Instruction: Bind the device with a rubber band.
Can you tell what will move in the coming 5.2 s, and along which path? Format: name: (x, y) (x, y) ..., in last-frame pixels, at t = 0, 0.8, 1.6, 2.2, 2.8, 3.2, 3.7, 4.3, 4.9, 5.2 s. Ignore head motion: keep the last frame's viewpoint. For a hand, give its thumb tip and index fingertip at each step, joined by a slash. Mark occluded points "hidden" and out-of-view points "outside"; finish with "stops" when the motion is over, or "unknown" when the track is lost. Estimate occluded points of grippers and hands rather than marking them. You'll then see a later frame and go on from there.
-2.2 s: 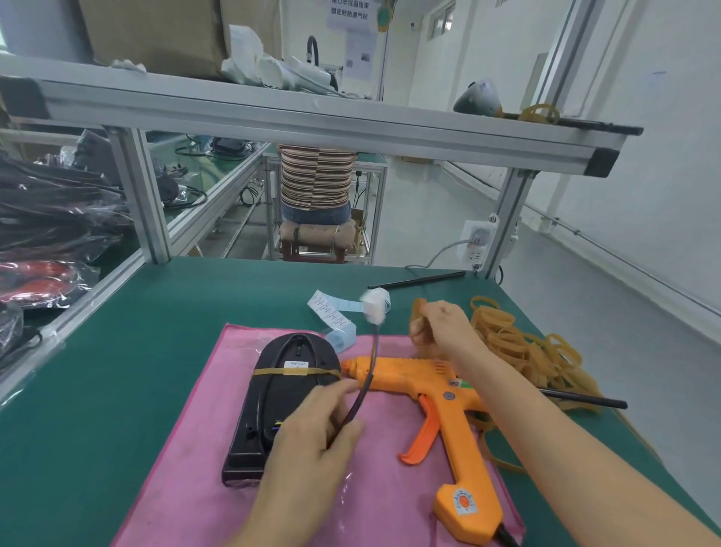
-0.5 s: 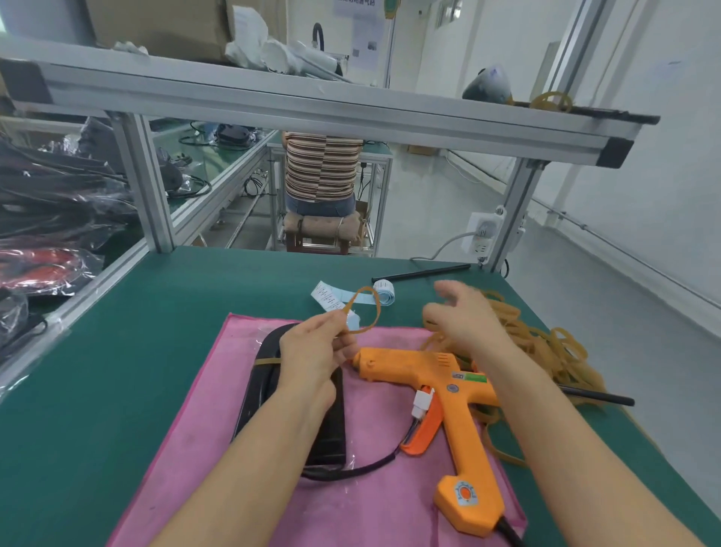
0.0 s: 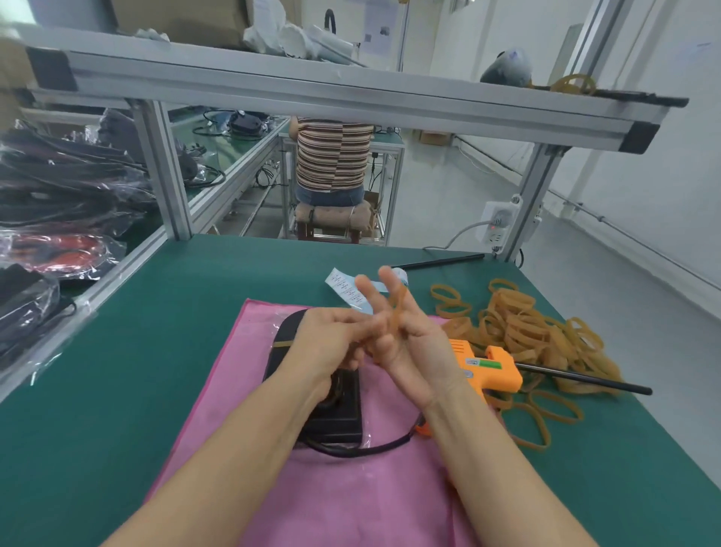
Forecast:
black device with cable: (315, 381) (308, 379) (309, 373) (308, 377) (308, 336) (303, 323) (315, 298) (347, 290) (341, 317) (351, 324)
tan rubber band: (397, 310) (374, 401) hidden hidden (367, 371) (352, 379) (341, 340) (326, 341) (330, 349) (339, 355)
left hand: (381, 325)/(387, 327) (300, 423)/(308, 429) (322, 395)/(334, 393) (273, 371)/(257, 416) (279, 341)/(277, 304) (267, 341)/(254, 301) (358, 377)/(341, 374) (295, 370)/(299, 342) (250, 379)/(278, 377) (280, 400)/(314, 396)
right hand: (377, 313)/(373, 272) (361, 416)/(355, 414) (330, 375)/(338, 381) (337, 381)/(355, 408) (343, 359)/(324, 361) (318, 352)/(303, 360) (316, 336)/(323, 350) (323, 323)/(325, 324) (362, 358)/(359, 357) (380, 349)/(381, 351)

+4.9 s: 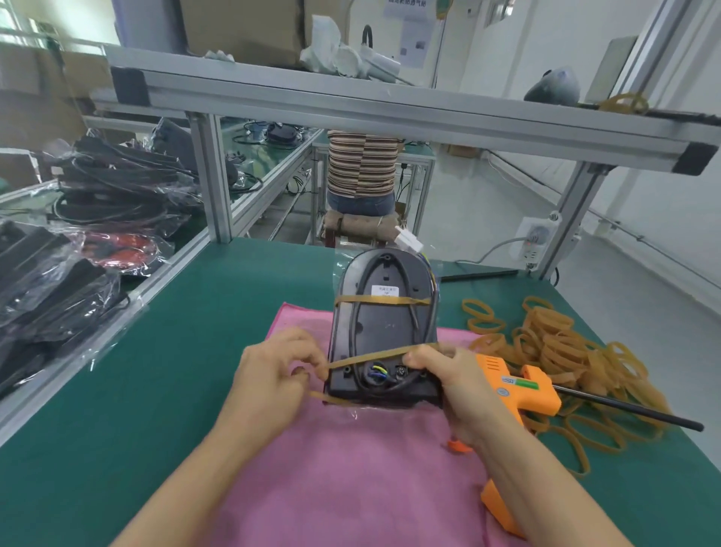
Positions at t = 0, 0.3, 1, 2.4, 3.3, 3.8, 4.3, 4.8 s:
black device with cable: (385, 327) (396, 335) (392, 347) (356, 363) (356, 356) (353, 360) (349, 361) (362, 371)
tan rubber band: (370, 358) (378, 364) (383, 351) (360, 359) (356, 357) (353, 356) (350, 362) (362, 375)
left hand: (291, 381)/(320, 381) (318, 404)/(351, 402) (316, 376)/(319, 382) (334, 364)/(353, 365) (349, 373)/(350, 347) (341, 371)/(350, 358) (340, 377)/(344, 357) (356, 397)/(354, 366)
right hand: (401, 369)/(399, 367) (420, 361)/(422, 363) (426, 366)/(401, 351) (407, 367)/(398, 353) (383, 391)/(375, 371) (382, 394)/(376, 365) (379, 386)/(386, 362) (388, 419)/(385, 392)

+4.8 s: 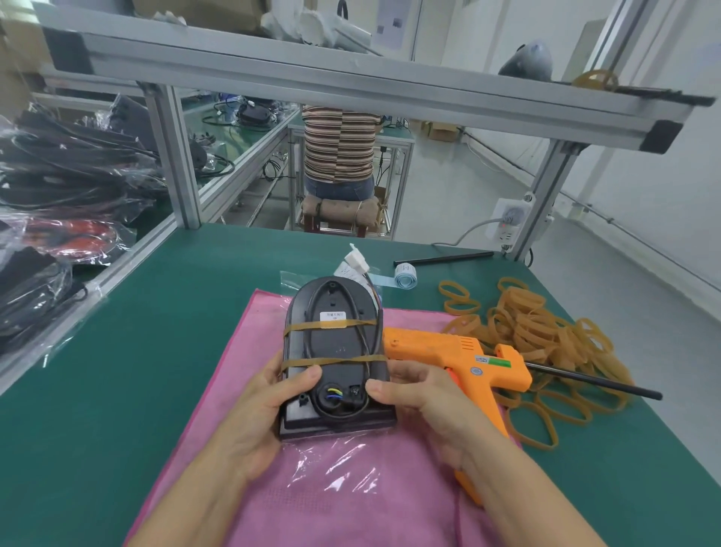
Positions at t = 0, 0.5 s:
right hand: (360, 402)/(359, 375) (387, 374)/(393, 359)

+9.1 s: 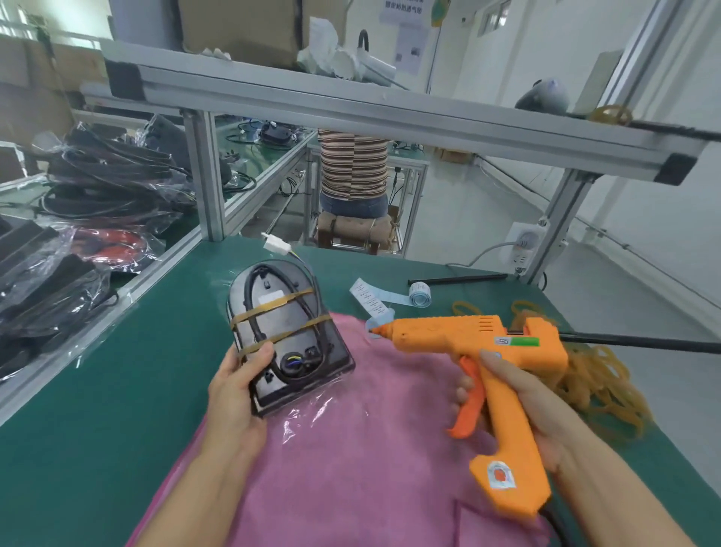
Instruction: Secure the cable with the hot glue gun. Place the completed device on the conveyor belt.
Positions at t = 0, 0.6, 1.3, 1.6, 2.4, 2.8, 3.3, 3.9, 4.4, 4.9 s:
black device with cable: (287, 334) (310, 341) (320, 350) (281, 334) outside outside outside outside outside outside
tan rubber band: (287, 334) (308, 340) (318, 349) (281, 334) outside outside outside outside hidden hidden
orange hot glue gun: (493, 356) (466, 373) (481, 384) (481, 384) (481, 384) (481, 384) (481, 384) (481, 384) (481, 384) hidden
left hand: (279, 353)/(275, 340) (298, 357)/(295, 343) (307, 360)/(284, 321) (274, 346)/(247, 301) unknown
right hand: (475, 359)/(450, 368) (455, 370)/(452, 403) (381, 331)/(401, 293) (300, 337)/(303, 291) outside outside outside outside outside outside

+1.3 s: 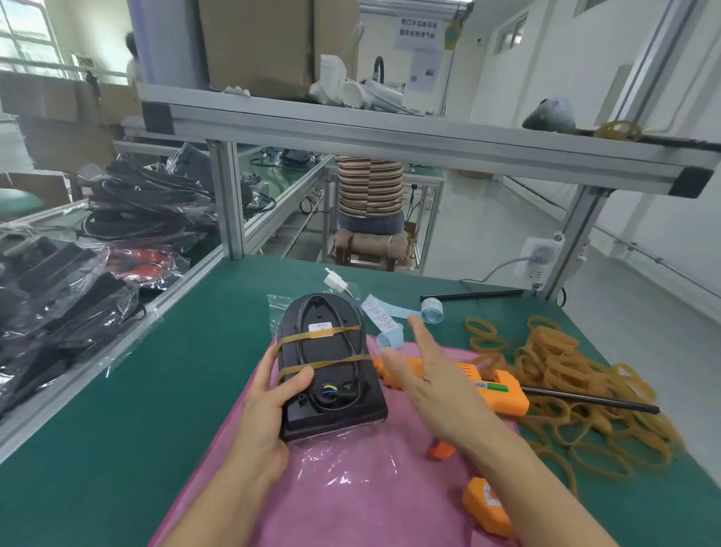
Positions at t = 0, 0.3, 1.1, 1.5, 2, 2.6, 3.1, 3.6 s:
black device with cable: (328, 364) (290, 348) outside outside outside outside outside outside
tan rubber band: (326, 363) (290, 348) outside outside outside outside hidden hidden
left hand: (314, 373)/(294, 335) (282, 359)/(258, 316) outside outside outside outside outside outside
right hand: (385, 346)/(407, 309) (307, 351)/(311, 307) outside outside outside outside outside outside

